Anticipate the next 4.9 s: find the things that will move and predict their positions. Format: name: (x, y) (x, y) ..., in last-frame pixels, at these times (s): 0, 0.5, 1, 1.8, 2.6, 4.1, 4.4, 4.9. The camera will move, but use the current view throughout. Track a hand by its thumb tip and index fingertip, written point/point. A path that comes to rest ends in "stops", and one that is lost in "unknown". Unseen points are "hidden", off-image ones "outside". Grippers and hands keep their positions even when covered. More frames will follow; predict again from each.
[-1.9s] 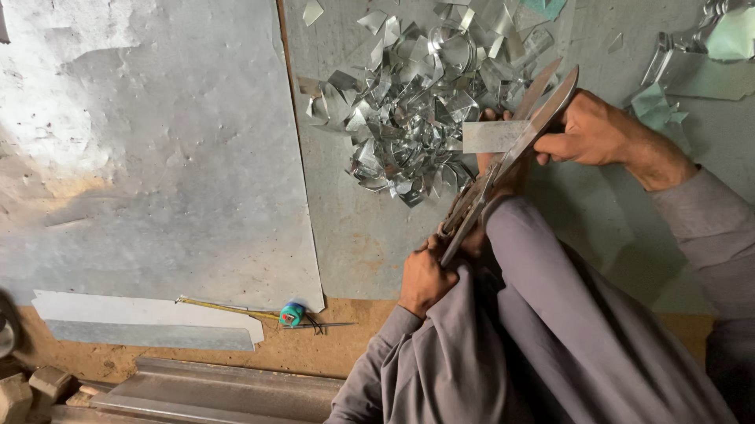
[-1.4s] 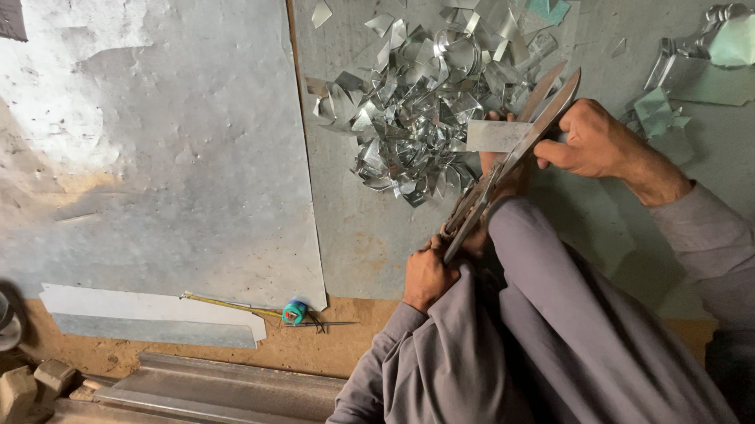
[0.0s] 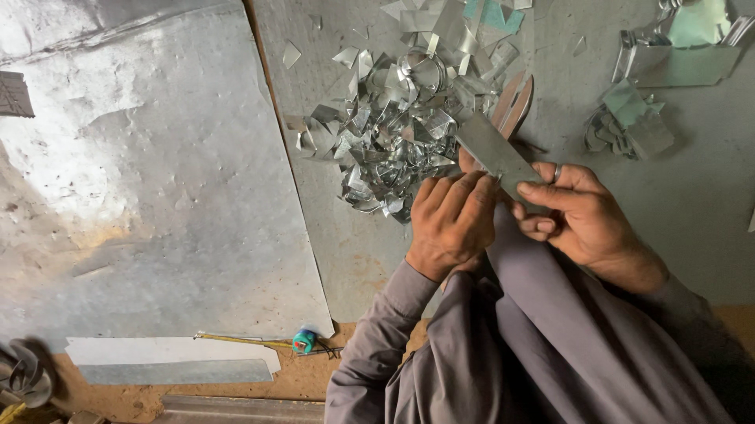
large metal shears: (486, 159) (486, 159) (486, 159) (486, 159) (486, 174) stops
rectangular sheet metal piece: (504, 163) (493, 208) (503, 186) (474, 186) (547, 69) (496, 138) (491, 139) (496, 121)
left hand: (486, 192)/(486, 174) (418, 173)/(431, 174) (470, 200)/(472, 186) (444, 181)/(438, 151) (443, 284)/(429, 251) (446, 275)/(434, 257) (445, 275)/(434, 260) (444, 285)/(426, 246)
right hand: (533, 185)/(523, 187) (516, 222)/(510, 230) (515, 189)/(519, 170) (481, 215)/(481, 212) (541, 110)/(557, 114) (504, 178)/(518, 180) (496, 167)/(508, 172) (513, 141)/(519, 157)

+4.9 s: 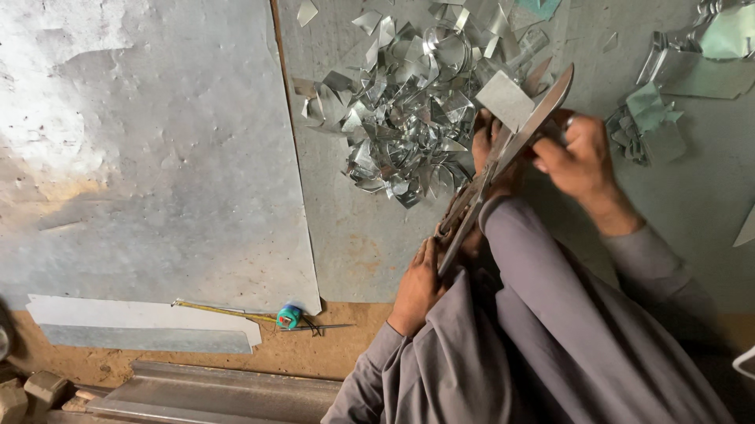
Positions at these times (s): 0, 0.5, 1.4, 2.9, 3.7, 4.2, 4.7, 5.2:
large metal shears: (498, 165) (499, 168) (496, 167) (470, 171) stops
rectangular sheet metal piece: (519, 111) (506, 135) (501, 138) (554, 148) (529, 202) (541, 191) (552, 197) (621, 136)
left hand: (444, 276)/(428, 234) (457, 276)/(427, 237) (445, 266)/(435, 247) (546, 178)/(553, 154) (485, 172)/(477, 164) (515, 181)/(507, 150) (544, 193)/(538, 162) (553, 194)/(549, 166)
right hand: (533, 134)/(538, 151) (534, 152)/(529, 153) (529, 146)/(527, 147) (571, 183)/(563, 183) (554, 223)/(547, 229) (557, 210)/(569, 183) (556, 224)/(574, 183) (611, 158)/(641, 132)

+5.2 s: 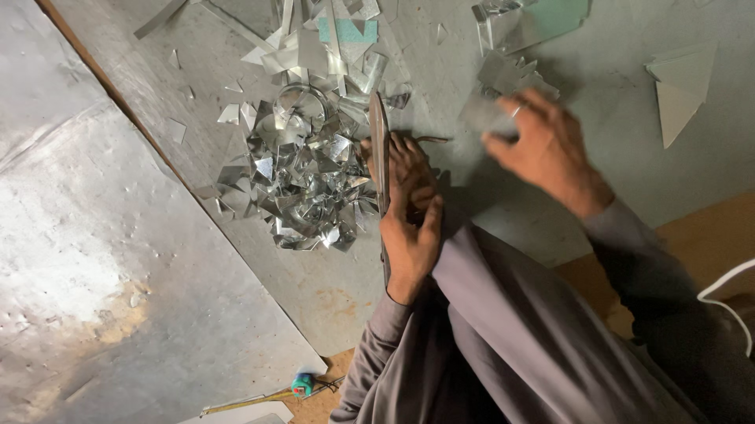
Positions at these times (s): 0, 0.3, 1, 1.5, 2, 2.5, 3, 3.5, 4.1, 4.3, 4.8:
rectangular sheet metal piece: (490, 115) (509, 73) (560, 118) stops
stack of triangular metal pieces: (681, 94) (681, 94) (681, 94) (681, 94) (681, 94) (681, 94) (681, 94) (681, 94) (645, 101) (628, 111) (555, 162)
left hand: (437, 202)/(424, 179) (437, 204)/(429, 187) (425, 221)/(424, 201) (211, 179)/(189, 177) (226, 226)/(213, 230) (210, 264)/(215, 272) (234, 234)/(240, 240) (427, 254)/(420, 241) (419, 167)/(407, 143) (422, 167)/(410, 140) (445, 208)/(427, 180)
right hand: (488, 139)/(500, 106) (504, 97)/(524, 64) (447, 193)/(447, 163) (403, 208)/(392, 183) outside outside outside (649, 138)/(656, 133) (632, 119)/(672, 58) (620, 126)/(652, 84) (553, 165)/(579, 149)

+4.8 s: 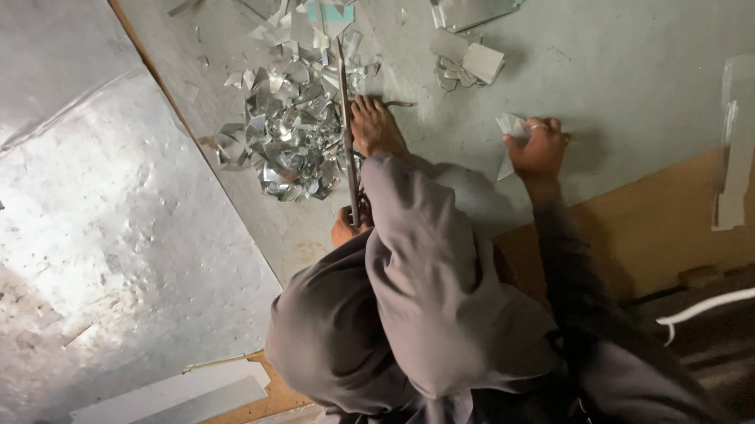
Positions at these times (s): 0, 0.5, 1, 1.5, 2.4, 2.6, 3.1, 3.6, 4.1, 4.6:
stack of triangular metal pieces: (513, 137) (511, 137) (514, 137) (521, 131) (426, 137) (422, 136) (427, 143) (423, 150) (418, 150) (416, 153)
left hand: (390, 162)/(375, 138) (380, 192)/(364, 172) (359, 197)/(343, 182) (349, 183)/(334, 167) (406, 162)/(400, 161) (404, 159)/(402, 151) (423, 182)/(402, 132) (408, 176)/(410, 154) (406, 177)/(403, 152) (408, 177)/(401, 156)
right hand: (504, 134)/(527, 119) (502, 143)/(523, 124) (502, 142)/(525, 128) (521, 131)/(529, 121) (428, 137)/(423, 125) (436, 138)/(420, 117) (445, 133)/(429, 106) (471, 153)/(467, 129) (515, 154)/(537, 123) (521, 148)/(539, 132)

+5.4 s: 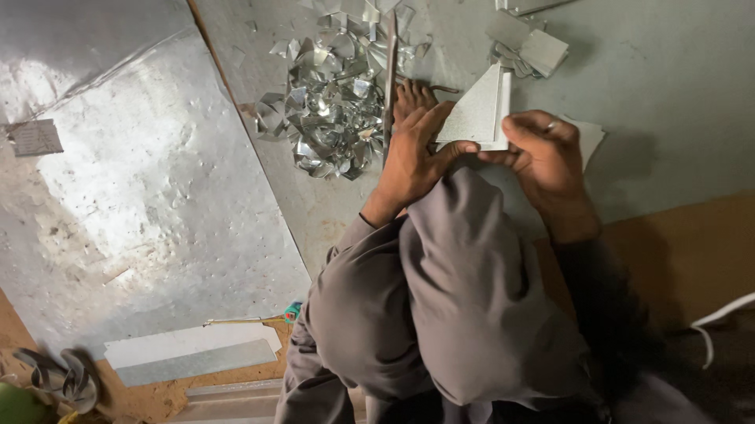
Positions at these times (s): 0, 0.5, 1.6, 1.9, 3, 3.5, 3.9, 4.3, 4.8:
large metal shears: (389, 104) (389, 104) (389, 104) (389, 104) (389, 104) (414, 120) (417, 119) (421, 110) (421, 109)
stack of triangular metal pieces: (479, 114) (466, 129) (460, 120) (457, 109) (450, 102) (468, 3) outside (422, 37) (407, 36)
left hand: (475, 151)/(453, 105) (460, 172)/(443, 117) (448, 153)/(430, 109) (431, 148)/(420, 101) (422, 158)/(411, 114) (394, 209)/(378, 195) (388, 231)/(375, 196) (392, 226)/(381, 190) (394, 228)/(382, 189)
right hand: (513, 120)/(502, 123) (486, 127)/(467, 92) (459, 118)/(457, 112) (455, 108)/(461, 98) (439, 133)/(446, 89) (448, 25)/outside (420, 25)/outside (421, 61)/(423, 28) (403, 62)/(397, 30)

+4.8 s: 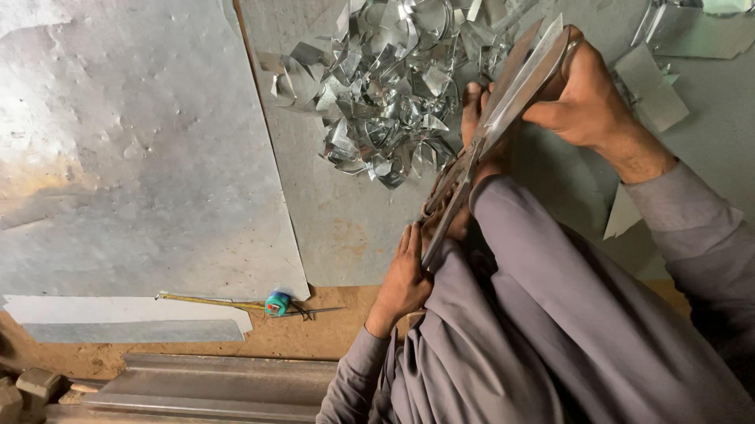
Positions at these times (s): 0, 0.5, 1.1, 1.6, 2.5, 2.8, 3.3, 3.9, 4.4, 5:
large metal shears: (484, 144) (481, 148) (480, 148) (479, 147) (479, 153) (479, 149) (476, 154) (475, 157) (478, 149) (478, 141)
stack of triangular metal pieces: (537, 77) (533, 84) (535, 84) (535, 89) (460, 102) (448, 115) (443, 127) (437, 126) (510, 11) (515, 111)
left hand: (420, 274)/(412, 223) (424, 258)/(412, 225) (424, 250)/(411, 233) (420, 253)/(412, 240) (424, 262)/(405, 220) (429, 267)/(405, 222) (422, 259)/(414, 231) (424, 261)/(413, 230) (426, 264)/(409, 232) (498, 189)/(495, 160)
right hand: (516, 106)/(524, 63) (508, 109)/(521, 67) (515, 112)/(540, 62) (536, 97)/(535, 71) (470, 87)/(434, 81) (456, 105)/(426, 105) (456, 114)/(424, 119) (461, 109)/(425, 111) (520, 17)/(496, 1) (520, 110)/(515, 97)

